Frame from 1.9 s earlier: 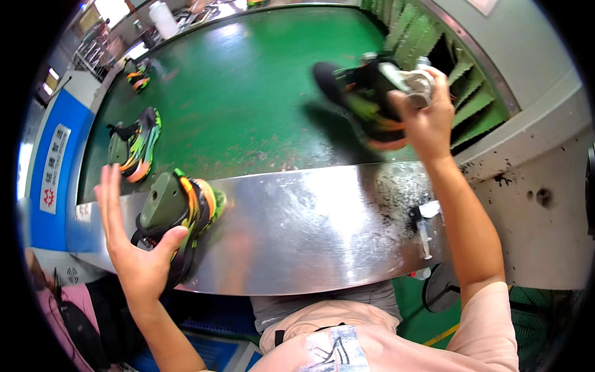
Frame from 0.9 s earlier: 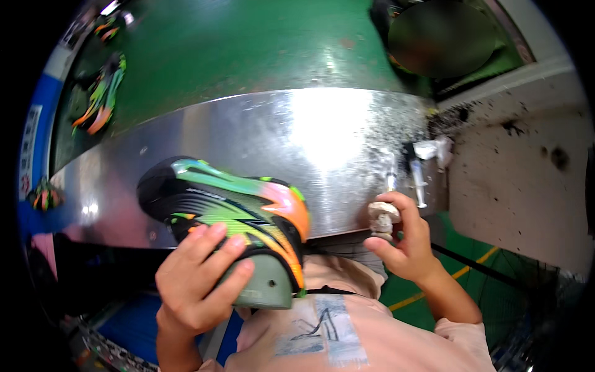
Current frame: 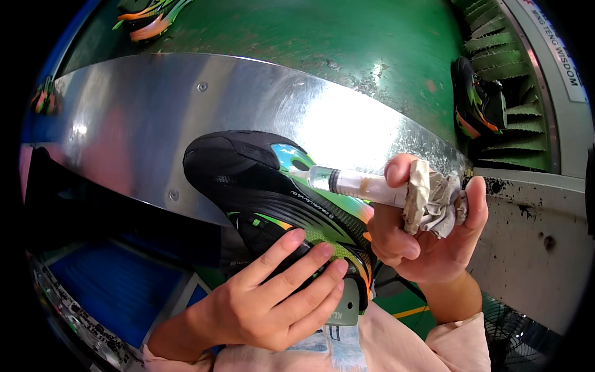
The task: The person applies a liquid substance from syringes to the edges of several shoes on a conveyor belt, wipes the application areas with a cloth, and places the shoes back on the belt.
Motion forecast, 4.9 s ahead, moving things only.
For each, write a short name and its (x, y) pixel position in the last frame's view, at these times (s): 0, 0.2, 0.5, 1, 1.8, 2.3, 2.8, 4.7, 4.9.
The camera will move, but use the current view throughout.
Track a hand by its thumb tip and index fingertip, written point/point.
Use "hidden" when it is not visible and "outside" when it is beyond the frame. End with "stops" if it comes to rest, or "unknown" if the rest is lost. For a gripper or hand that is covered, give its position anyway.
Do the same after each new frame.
black, green and orange sneaker on a last: (288, 209) (284, 203) (283, 201) (282, 219) (283, 228) (286, 216) (282, 209) (314, 214) (318, 215)
clear syringe with cloth-wrapped plunger: (381, 189) (374, 188) (367, 216) (401, 249) (425, 267) (373, 236) (364, 231) (421, 265) (418, 260)
left hand: (318, 297)/(329, 287) (320, 295)/(332, 287) (319, 295)/(333, 287) (297, 300)/(309, 299) (287, 302)/(297, 302) (299, 303)/(306, 300) (305, 303)/(310, 294) (322, 282)/(339, 270) (323, 270)/(340, 255)
right hand: (492, 160)/(375, 172) (496, 174)/(369, 175) (491, 272)/(365, 207) (496, 261)/(404, 248) (506, 250)/(413, 258) (406, 174)/(383, 174) (360, 169)/(368, 167) (500, 300)/(422, 270) (491, 293)/(423, 264)

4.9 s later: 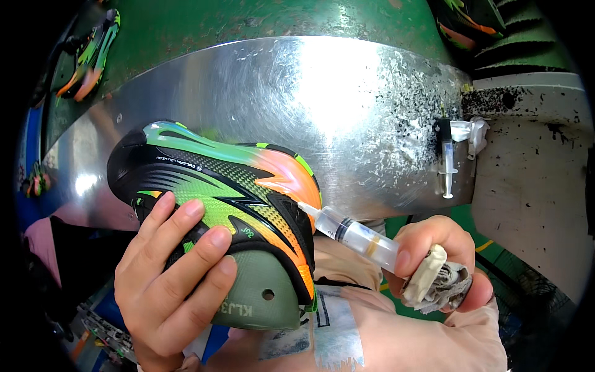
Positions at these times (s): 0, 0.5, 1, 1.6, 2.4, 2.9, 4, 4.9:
black, green and orange sneaker on a last: (228, 205) (288, 152) (279, 131) (179, 154) (201, 220) (176, 232) (177, 230) (164, 245)
clear syringe with cloth-wrapped plunger: (379, 247) (412, 197) (417, 194) (389, 158) (379, 161) stops
slim syringe with black liquid: (447, 158) (447, 158) (447, 158) (447, 158) (429, 204) (453, 203) (140, 223) (209, 291)
left hand: (224, 276)/(228, 260) (234, 206)/(248, 78) (237, 106)/(233, 12) (95, 136)/(92, 70) (168, 257)/(134, 206) (182, 271)/(181, 261) (197, 294)/(199, 279) (161, 290)/(157, 282)
right hand: (516, 298)/(386, 255) (492, 249)/(382, 193) (460, 294)/(386, 213) (370, 221)/(376, 158) (418, 258)/(416, 212) (472, 224)/(462, 183) unknown

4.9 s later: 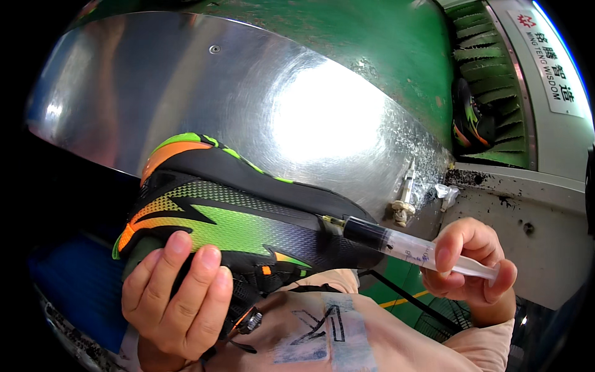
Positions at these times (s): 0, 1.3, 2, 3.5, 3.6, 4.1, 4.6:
black, green and orange sneaker on a last: (246, 223) (308, 173) (344, 185) (366, 200) (341, 195) (457, 56) (451, 61)
slim syringe with black liquid: (409, 247) (420, 212) (429, 204) (412, 265) (454, 243) (437, 217) (435, 212)
left hand: (212, 284)/(218, 271) (247, 223)/(255, 82) (325, 226)/(280, 127) (343, 206)/(302, 167) (320, 179)/(272, 146) (446, 59)/(442, 32) outside
right hand: (530, 270)/(412, 252) (471, 230)/(408, 213) (470, 234)/(414, 204) (395, 339)/(407, 275) (437, 316)/(447, 250) (438, 252)/(429, 218) (433, 253)/(426, 220)

